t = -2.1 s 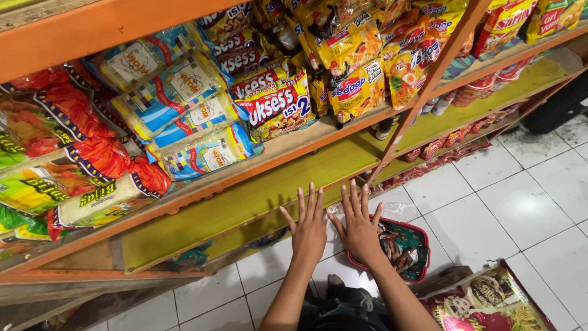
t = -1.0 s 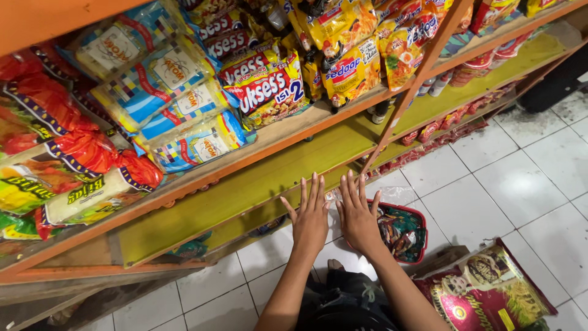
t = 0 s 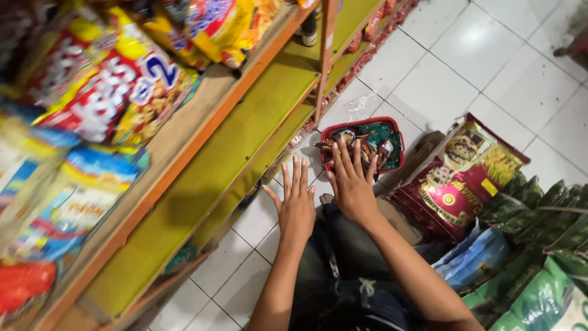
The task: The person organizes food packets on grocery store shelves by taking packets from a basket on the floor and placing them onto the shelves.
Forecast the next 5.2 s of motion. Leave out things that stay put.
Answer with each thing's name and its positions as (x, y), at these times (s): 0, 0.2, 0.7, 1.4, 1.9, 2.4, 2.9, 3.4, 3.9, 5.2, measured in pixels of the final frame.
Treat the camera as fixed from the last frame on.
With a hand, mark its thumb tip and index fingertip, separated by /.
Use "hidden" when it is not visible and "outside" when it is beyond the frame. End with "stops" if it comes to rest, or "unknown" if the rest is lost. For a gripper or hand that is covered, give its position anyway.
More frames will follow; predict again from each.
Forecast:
maroon Sedaap sauce pouch: hidden (341, 141) (341, 141) (340, 164) (302, 184) (297, 214) (310, 237) (313, 240) (318, 206) (282, 137)
left hand: (313, 188)/(303, 162) (321, 183)/(315, 160) (336, 174)/(335, 157) (349, 175)/(351, 162) (322, 170)/(325, 166) (297, 187)/(296, 181) (296, 211)/(295, 204) (294, 220)/(291, 212) (315, 199)/(308, 190) (285, 154)/(268, 146)
right hand: (329, 174)/(336, 145) (338, 172)/(349, 147) (357, 167)/(369, 153) (353, 175)/(351, 168) (323, 168)/(320, 163) (299, 187)/(304, 176) (310, 220)/(308, 204) (309, 226)/(306, 212) (317, 193)/(317, 183) (285, 148)/(298, 130)

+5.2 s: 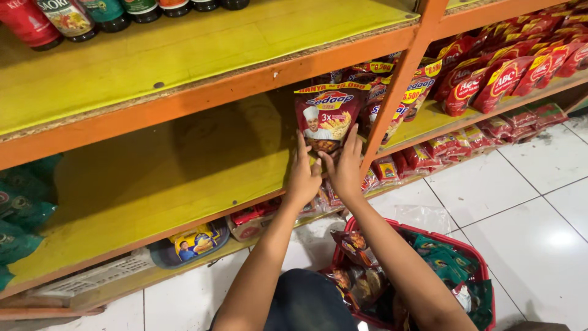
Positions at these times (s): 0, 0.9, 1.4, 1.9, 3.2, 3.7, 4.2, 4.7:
maroon Sedaap sauce pouch: (329, 120) (318, 111) stops
maroon Sedaap sauce pouch: hidden hidden (418, 290) (426, 288) (282, 275) (271, 260) (315, 200) (329, 128)
left hand: (318, 163)/(296, 132) (347, 188)/(334, 160) (397, 291)/(417, 255) (409, 271)/(420, 269) (267, 279)/(264, 262) (261, 256)/(260, 251) (302, 204)/(299, 205) (313, 159)/(293, 141)
right hand: (322, 153)/(359, 124) (372, 207)/(373, 190) (451, 257)/(448, 244) (456, 275)/(452, 263) (310, 258)/(301, 248) (305, 255)/(296, 252) (346, 194)/(339, 202) (342, 134)/(349, 127)

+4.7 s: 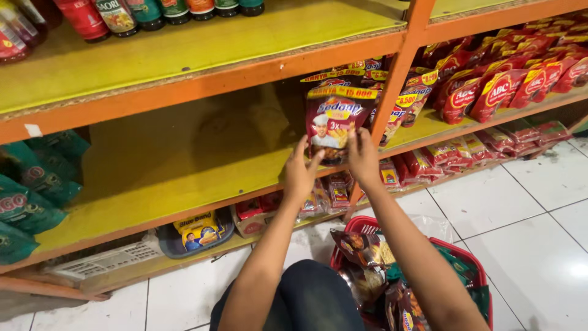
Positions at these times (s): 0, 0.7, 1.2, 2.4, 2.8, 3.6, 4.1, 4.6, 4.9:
maroon Sedaap sauce pouch: (338, 124) (336, 111) (334, 106) (329, 96) stops
maroon Sedaap sauce pouch: (406, 308) (406, 308) (406, 308) (406, 308) (409, 284) (351, 194) (321, 177) (369, 194) (356, 134)
left hand: (323, 153)/(305, 137) (324, 157)/(308, 130) (325, 155)/(309, 129) (382, 251)/(390, 248) (405, 294)/(413, 242) (358, 224)/(354, 207) (325, 197)/(319, 185) (346, 185)/(349, 194) (325, 129)/(325, 131)
right hand: (350, 131)/(357, 126) (332, 153)/(345, 118) (330, 146)/(343, 112) (393, 308)/(406, 289) (447, 279)/(439, 271) (378, 237)/(368, 230) (359, 226)/(353, 233) (388, 198)/(380, 200) (366, 142)/(363, 140)

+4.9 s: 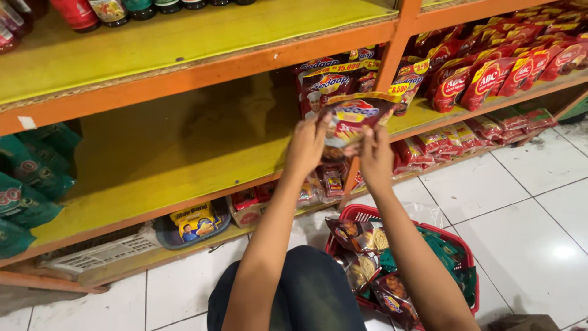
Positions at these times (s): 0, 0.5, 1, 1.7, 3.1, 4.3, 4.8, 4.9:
maroon Sedaap sauce pouch: (356, 124) (336, 113) (330, 101) (330, 96) (328, 108) stops
maroon Sedaap sauce pouch: (358, 235) (358, 235) (358, 235) (358, 235) (358, 235) (392, 219) (369, 162) (360, 140)
left hand: (326, 120)/(325, 122) (316, 150)/(307, 126) (325, 142)/(298, 116) (322, 147)/(306, 117) (387, 225)/(387, 206) (381, 231)/(376, 205) (345, 171)/(339, 160) (337, 151)/(330, 142)
right hand: (367, 133)/(363, 130) (331, 152)/(344, 118) (331, 148)/(340, 111) (326, 138)/(341, 102) (419, 235)/(424, 221) (423, 209)/(412, 206) (385, 166)/(386, 166) (377, 143)/(383, 134)

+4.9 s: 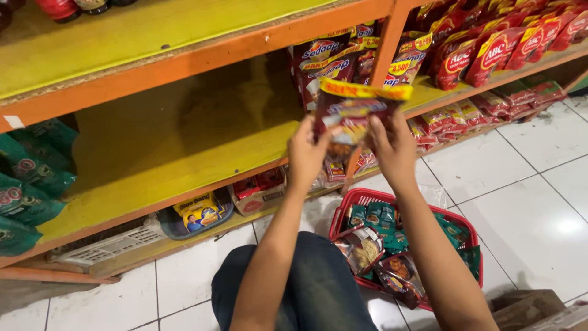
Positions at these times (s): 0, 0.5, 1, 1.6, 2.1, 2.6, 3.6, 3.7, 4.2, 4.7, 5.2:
maroon Sedaap sauce pouch: (356, 120) (332, 110) (261, 92) (261, 94) (265, 91) stops
maroon Sedaap sauce pouch: (360, 247) (360, 247) (360, 247) (360, 247) (360, 247) (366, 240) (375, 200) (374, 193) (280, 126) (263, 105) (260, 94)
left hand: (333, 131)/(325, 123) (317, 130)/(300, 111) (266, 132)/(242, 114) (256, 129)/(239, 110) (278, 138)/(247, 113) (376, 207)/(378, 188) (353, 202)/(344, 173) (355, 208)/(349, 174) (285, 134)/(272, 122) (271, 135)/(252, 129) (262, 126)/(242, 113)
right hand: (373, 121)/(379, 112) (330, 130)/(361, 104) (271, 145)/(278, 110) (282, 134)/(287, 115) (313, 178)/(307, 160) (360, 274)/(356, 247) (401, 196)/(397, 201) (404, 186)/(397, 182) (296, 107)/(310, 99) (280, 157)/(274, 117) (278, 135)/(270, 97)

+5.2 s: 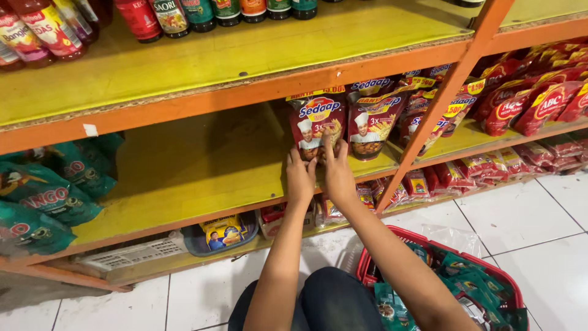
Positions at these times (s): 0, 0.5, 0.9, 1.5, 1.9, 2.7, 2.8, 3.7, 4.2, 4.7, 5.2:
maroon Sedaap sauce pouch: (473, 311) (473, 311) (473, 311) (473, 311) (481, 322) (448, 268) (433, 252) (332, 136) (333, 132) (332, 137) (332, 137)
left hand: (315, 158)/(296, 143) (312, 156)/(302, 133) (327, 171)/(314, 146) (430, 271)/(432, 261) (421, 263)/(424, 257) (431, 269)/(419, 258) (417, 251)/(403, 243) (332, 166)/(295, 137) (331, 164)/(296, 131) (364, 179)/(347, 155) (407, 264)/(415, 237)
right hand: (330, 169)/(330, 132) (319, 158)/(330, 126) (349, 179)/(353, 162) (462, 310)/(464, 296) outside (456, 252)/(461, 243) (433, 243)/(427, 239) (335, 178)/(352, 143) (333, 175)/(351, 140) (381, 227)/(391, 205) (454, 300)/(471, 280)

